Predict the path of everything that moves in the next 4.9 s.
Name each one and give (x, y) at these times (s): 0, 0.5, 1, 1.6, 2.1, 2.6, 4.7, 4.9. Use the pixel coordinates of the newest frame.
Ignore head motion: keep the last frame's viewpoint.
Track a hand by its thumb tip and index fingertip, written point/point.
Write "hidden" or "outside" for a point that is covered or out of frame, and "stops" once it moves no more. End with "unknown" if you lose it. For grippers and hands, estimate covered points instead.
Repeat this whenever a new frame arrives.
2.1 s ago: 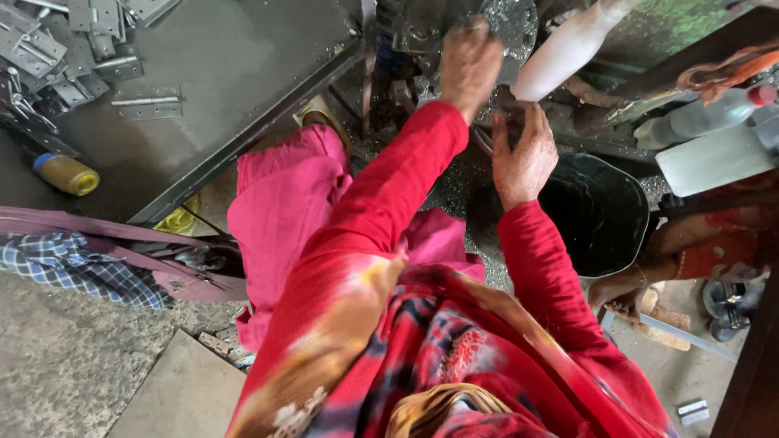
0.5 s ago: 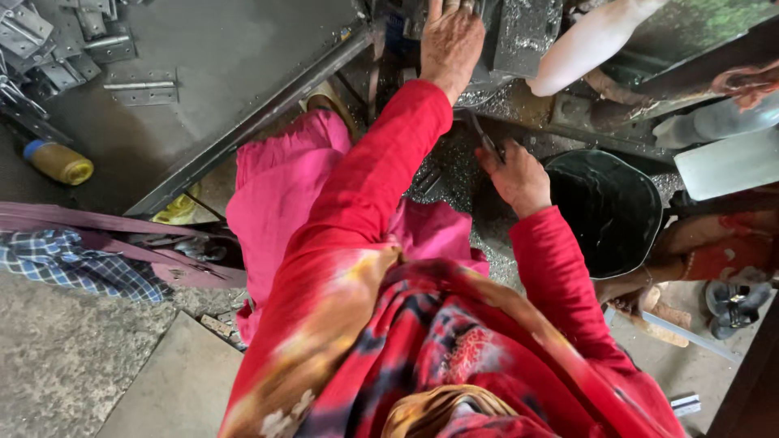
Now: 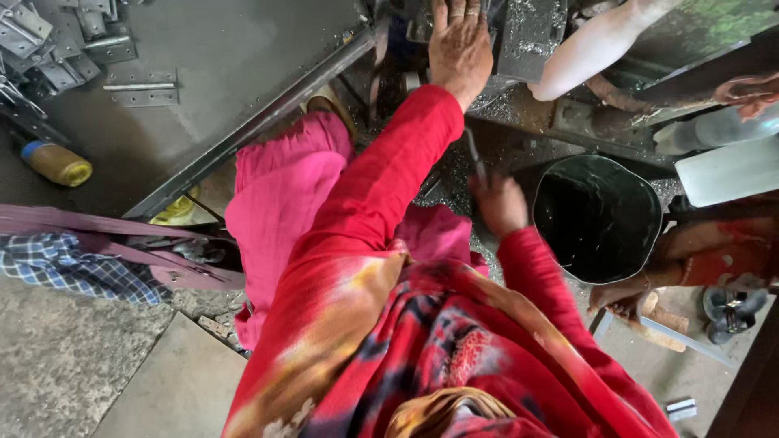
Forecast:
bent metal lever handle: (476, 158) (496, 132) (496, 132) (496, 132) (496, 132) (496, 132) (496, 149) (514, 137)
steel hinge: hidden hidden hidden (251, 36) (254, 34) (457, 20) hidden (473, 16)
left hand: (488, 23)/outside (316, 0)/outside unknown
right hand: (475, 172)/(494, 177) (537, 130)/(594, 111) (533, 107)/(561, 106) (519, 121)/(541, 106) (513, 122)/(535, 107) (504, 123)/(533, 109) (479, 171)/(500, 170) (506, 139)/(542, 121)

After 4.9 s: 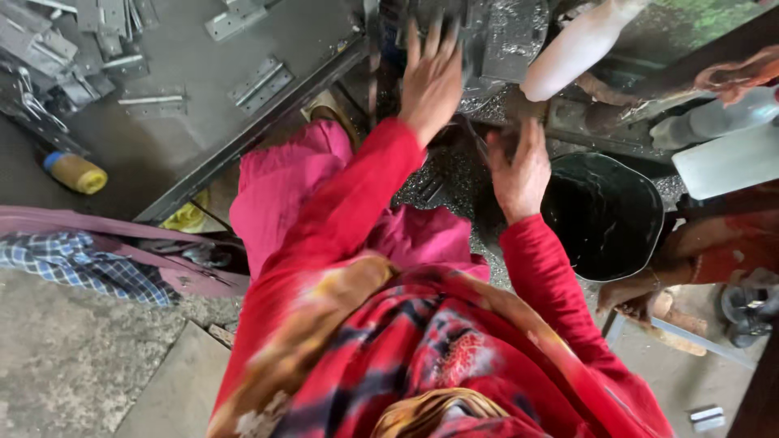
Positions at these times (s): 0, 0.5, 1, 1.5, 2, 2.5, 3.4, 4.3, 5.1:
bent metal lever handle: (477, 140) (477, 140) (477, 140) (477, 140) (477, 140) (477, 140) (482, 139) (471, 156) (477, 143)
steel hinge: (448, 27) (479, 66) (499, 57) (521, 47) (465, 81) (472, 41) (465, 35) (455, 31) (465, 20)
left hand: (451, 67)/(459, 34) (492, 69)/(467, 18) (470, 20)/(472, 2) (471, 61)/(487, 43) (467, 84)/(452, 58) (466, 60)/(467, 33) (474, 86)/(465, 51) (460, 62)/(458, 55) (462, 55)/(464, 59)
right hand: (489, 142)/(524, 123) (503, 112)/(535, 97) (506, 116)/(535, 102) (511, 110)/(533, 102) (508, 112)/(538, 100) (513, 118)/(538, 104) (469, 164)/(498, 159) (467, 172)/(486, 173) (475, 166)/(496, 169)

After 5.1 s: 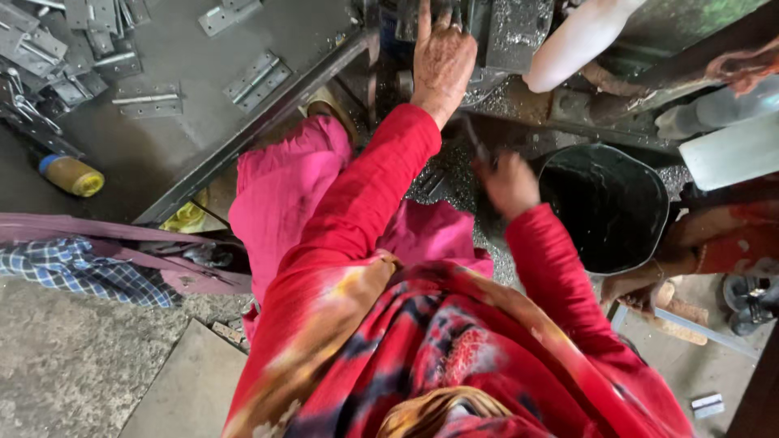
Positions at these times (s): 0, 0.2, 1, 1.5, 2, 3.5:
bent metal lever handle: (475, 141) (468, 145) (473, 161) (469, 160) (469, 165) (492, 155)
steel hinge: (458, 17) (457, 18) (456, 20) (453, 19) (443, 42) (270, 51)
left hand: (456, 53)/(458, 57) (457, 46)/(457, 46) (448, 49)/(453, 39) (449, 34)/(457, 16) (446, 40)/(434, 18) (244, 57)/(234, 52)
right hand: (474, 164)/(494, 166) (469, 168)/(485, 168) (464, 176)/(480, 180) (466, 176)/(486, 180) (472, 176)/(491, 162) (501, 168)/(509, 163)

